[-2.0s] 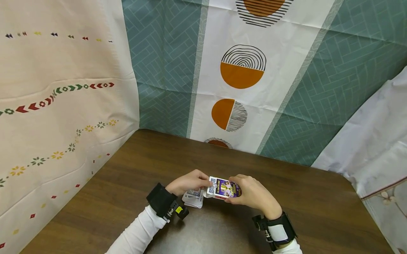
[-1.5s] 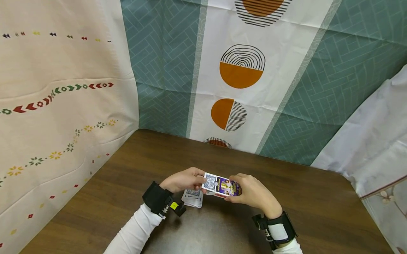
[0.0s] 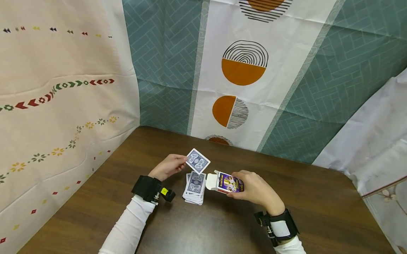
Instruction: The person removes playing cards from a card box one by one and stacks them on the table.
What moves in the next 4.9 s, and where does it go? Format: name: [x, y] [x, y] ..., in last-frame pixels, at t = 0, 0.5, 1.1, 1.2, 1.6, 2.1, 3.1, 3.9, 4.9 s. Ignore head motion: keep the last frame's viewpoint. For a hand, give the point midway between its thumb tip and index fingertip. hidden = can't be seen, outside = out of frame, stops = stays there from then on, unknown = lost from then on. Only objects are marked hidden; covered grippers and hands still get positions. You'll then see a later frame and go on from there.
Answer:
purple card box: [230, 183] [229, 184] [228, 185] [228, 186] [228, 186] [227, 187] [233, 184] [237, 180] [237, 181]
blue-backed playing card: [197, 161] [195, 177] [194, 184] [194, 184] [195, 182] hidden hidden [195, 183] hidden
blue-backed playing card: hidden hidden hidden hidden hidden hidden [217, 179] [209, 171] [194, 184]
left hand: [186, 161] [188, 167] [189, 172] [189, 172] [195, 171] [212, 187] [213, 182] [198, 167] [189, 174]

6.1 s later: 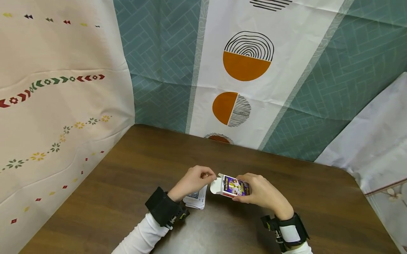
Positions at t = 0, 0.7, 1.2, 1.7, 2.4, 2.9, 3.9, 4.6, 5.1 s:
blue-backed playing card: hidden hidden hidden hidden hidden hidden [215, 177] [197, 176] [192, 184]
left hand: [214, 179] [213, 181] [214, 183] [215, 185] [216, 191] [218, 190] [206, 177] [190, 165] [189, 171]

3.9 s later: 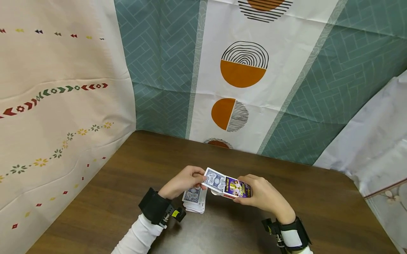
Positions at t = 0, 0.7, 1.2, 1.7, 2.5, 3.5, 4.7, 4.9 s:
purple card box: [237, 188] [236, 189] [236, 190] [235, 190] [232, 193] [228, 194] [231, 192] [232, 191]
blue-backed playing card: [214, 180] [197, 180] [192, 188] [192, 190] [194, 192] hidden [196, 199] [196, 199]
left hand: [205, 180] [190, 169] [189, 174] [189, 177] [193, 183] [212, 195] [205, 187] [203, 185]
right hand: [235, 192] [234, 193] [234, 193] [233, 194] [230, 196] [226, 197] [230, 195] [230, 195]

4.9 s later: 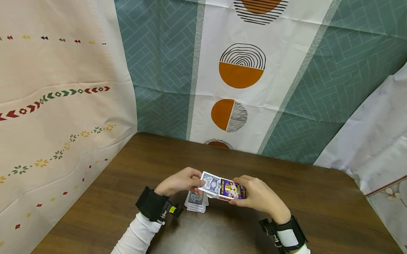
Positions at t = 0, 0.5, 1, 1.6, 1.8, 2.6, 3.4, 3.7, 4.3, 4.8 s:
blue-backed playing card: [211, 183] [206, 181] [200, 176] [196, 180] [195, 187] [194, 193] [198, 202] stops
left hand: [203, 184] [195, 178] [189, 169] [189, 169] [191, 174] [191, 181] [211, 195] [213, 193] [213, 187] [214, 191]

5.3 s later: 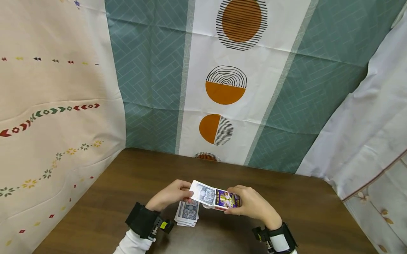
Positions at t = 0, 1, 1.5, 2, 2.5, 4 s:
purple card box: [227, 200] [225, 201] [223, 203] [219, 204] [217, 204] [222, 200]
blue-backed playing card: [203, 193] [185, 204] [186, 209] stops
left hand: [192, 194] [181, 193] [181, 194] [204, 205] [203, 206] [180, 188]
right hand: [224, 204] [223, 205] [220, 208] [217, 207] [215, 206] [219, 204]

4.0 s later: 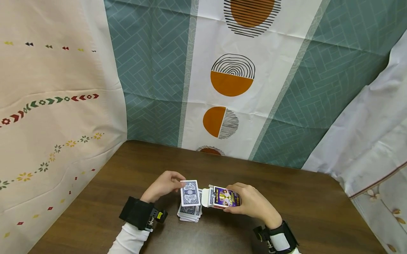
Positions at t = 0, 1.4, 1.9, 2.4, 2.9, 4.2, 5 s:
blue-backed playing card: [190, 193] hidden [190, 207] [190, 207] [190, 207] hidden hidden
blue-backed playing card: hidden [209, 195] [204, 194] [198, 190] [186, 195] [200, 223] [200, 223]
left hand: [183, 184] [206, 201] [197, 196] [187, 185] [180, 185] [201, 191] [207, 201]

